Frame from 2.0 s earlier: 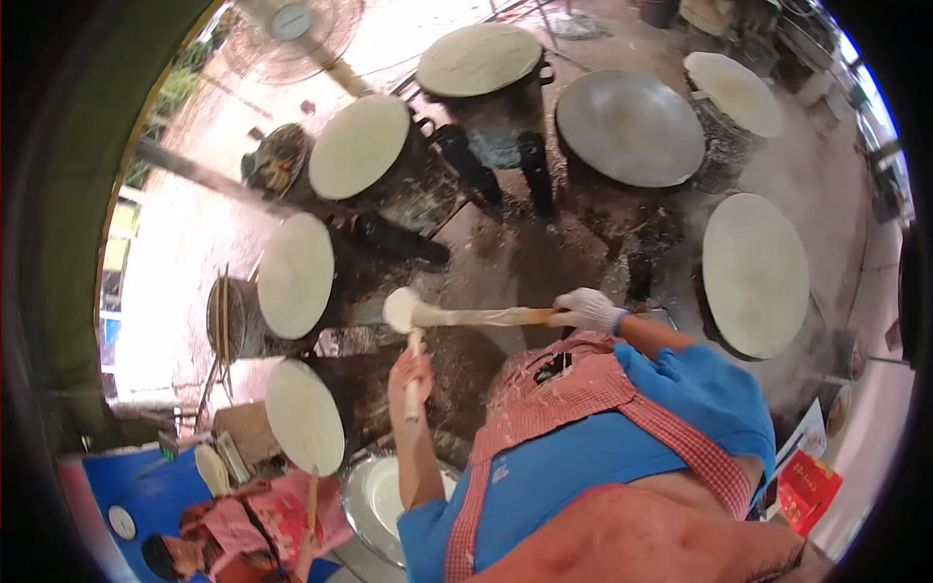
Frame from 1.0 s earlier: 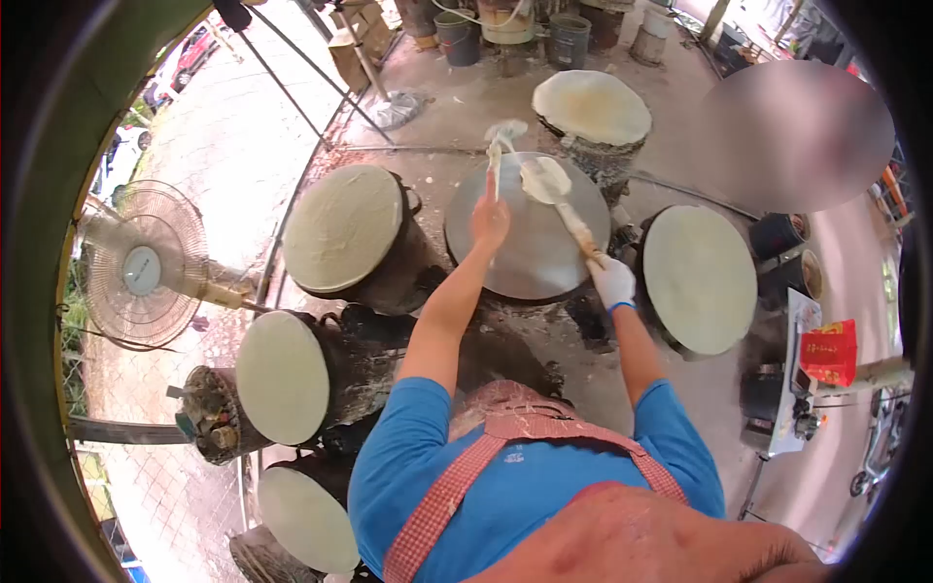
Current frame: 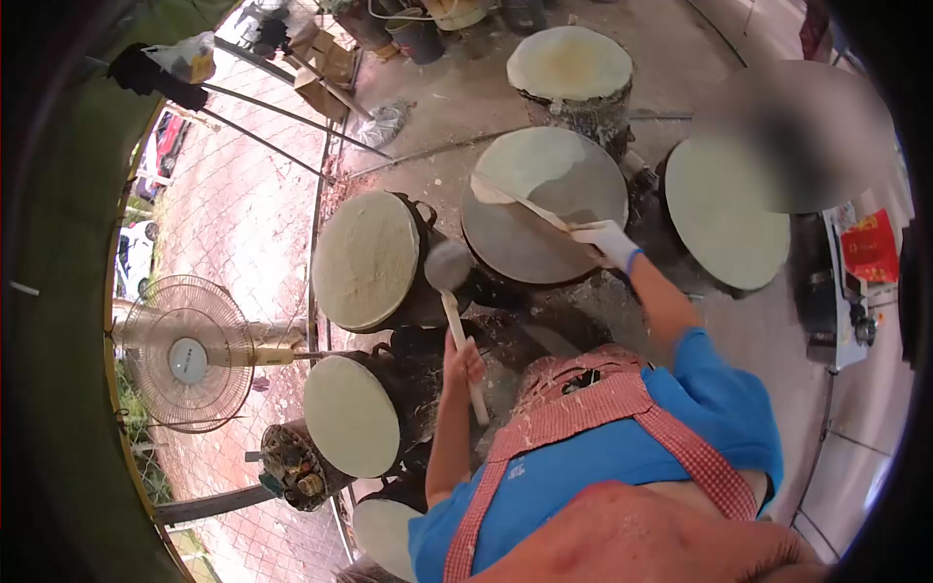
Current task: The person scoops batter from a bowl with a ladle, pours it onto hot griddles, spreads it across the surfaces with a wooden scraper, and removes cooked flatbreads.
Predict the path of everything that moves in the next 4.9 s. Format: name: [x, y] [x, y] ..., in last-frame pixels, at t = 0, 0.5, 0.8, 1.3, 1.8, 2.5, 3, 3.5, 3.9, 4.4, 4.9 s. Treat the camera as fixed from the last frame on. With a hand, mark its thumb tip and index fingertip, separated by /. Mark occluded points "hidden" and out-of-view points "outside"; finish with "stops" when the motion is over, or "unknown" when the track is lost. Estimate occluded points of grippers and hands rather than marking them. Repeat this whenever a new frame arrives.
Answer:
metal ladle with wooden handle: [453, 313] [495, 370] [498, 364] [503, 381] [507, 403] [506, 432] [479, 452] [488, 464] [503, 450] [517, 419] [522, 418]
long wooden scraper: [536, 210] [602, 165] [565, 188] [538, 161] [511, 197] [627, 234] [576, 303] [613, 269] [620, 237] [606, 219] [599, 186]
left hand: [470, 342]/[457, 326] [506, 378]/[502, 380] [509, 380]/[509, 383] [515, 393]/[518, 397] [518, 413]/[518, 421] [519, 441]/[518, 450] [485, 475]/[488, 453] [495, 492]/[499, 464] [508, 472]/[514, 450] [518, 438]/[515, 451] [532, 434]/[528, 448]
right hand: [589, 232]/[582, 230] [617, 190]/[611, 190] [611, 192]/[607, 197] [587, 176]/[585, 180] [575, 173]/[572, 178] [696, 216]/[699, 217] [608, 340]/[610, 330] [633, 309]/[635, 301] [639, 280]/[641, 271] [632, 258]/[633, 251] [623, 225]/[619, 222]

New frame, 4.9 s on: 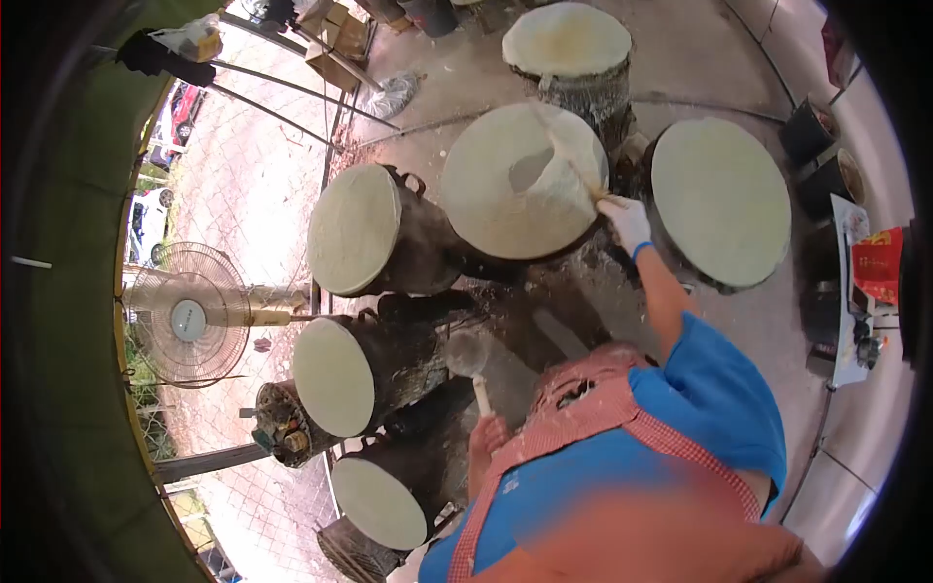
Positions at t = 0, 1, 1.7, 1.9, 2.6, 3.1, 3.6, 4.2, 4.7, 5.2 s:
metal ladle with wooden handle: [481, 391] [446, 333] [459, 328] [434, 365] outside [645, 551] outside outside outside outside
long wooden scraper: [574, 163] [606, 187] [542, 282] [458, 275] [486, 571] [585, 567] outside outside [498, 549] [439, 579]
left hand: [490, 408]/[485, 421] [450, 344]/[445, 360] [466, 335]/[470, 344] [433, 366]/[440, 384] [605, 576]/[596, 578] [642, 551]/[648, 549] outside outside outside outside
right hand: [596, 205]/[595, 202] [623, 222]/[626, 216] [581, 310]/[580, 295] [529, 310]/[525, 288] [485, 535]/[476, 529] [575, 566]/[562, 561] outside outside [481, 514]/[475, 501] [443, 556]/[439, 552]

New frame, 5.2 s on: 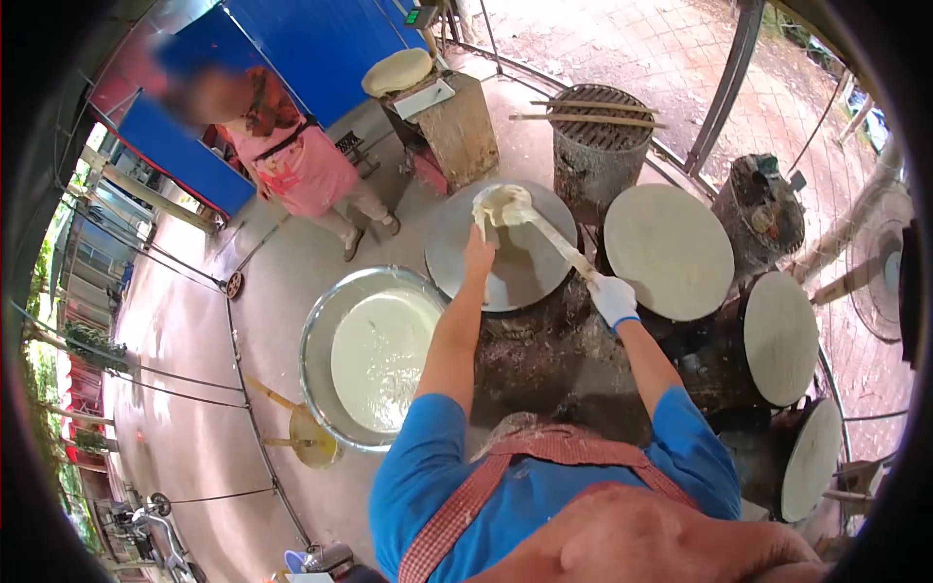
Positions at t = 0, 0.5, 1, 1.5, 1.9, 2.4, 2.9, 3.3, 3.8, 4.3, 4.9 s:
metal ladle with wooden handle: [483, 226] [428, 191] [423, 318] [427, 312] [417, 354] [419, 395] [420, 415] [425, 433] [414, 454] [393, 459] [392, 467]
long wooden scraper: [560, 243] [547, 225] [515, 236] [542, 236] [517, 229] [502, 248] [503, 256] [520, 267] [584, 281] [525, 330] [528, 296]
left hand: [488, 244]/[477, 221] [437, 227]/[418, 199] [428, 349]/[417, 320] [431, 347]/[417, 318] [434, 379]/[409, 361] [442, 414]/[416, 402] [445, 427]/[422, 417] [447, 444]/[428, 433] [429, 466]/[413, 453] [404, 478]/[397, 458] [393, 487]/[400, 478]
right hand: [590, 288]/[596, 284] [554, 254]/[553, 251] [533, 262]/[538, 258] [555, 256]/[552, 257] [554, 242]/[550, 244] [554, 252]/[550, 254] [564, 243]/[566, 248] [574, 245]/[572, 247] [638, 283]/[632, 281] [542, 369]/[549, 361] [542, 333]/[546, 327]

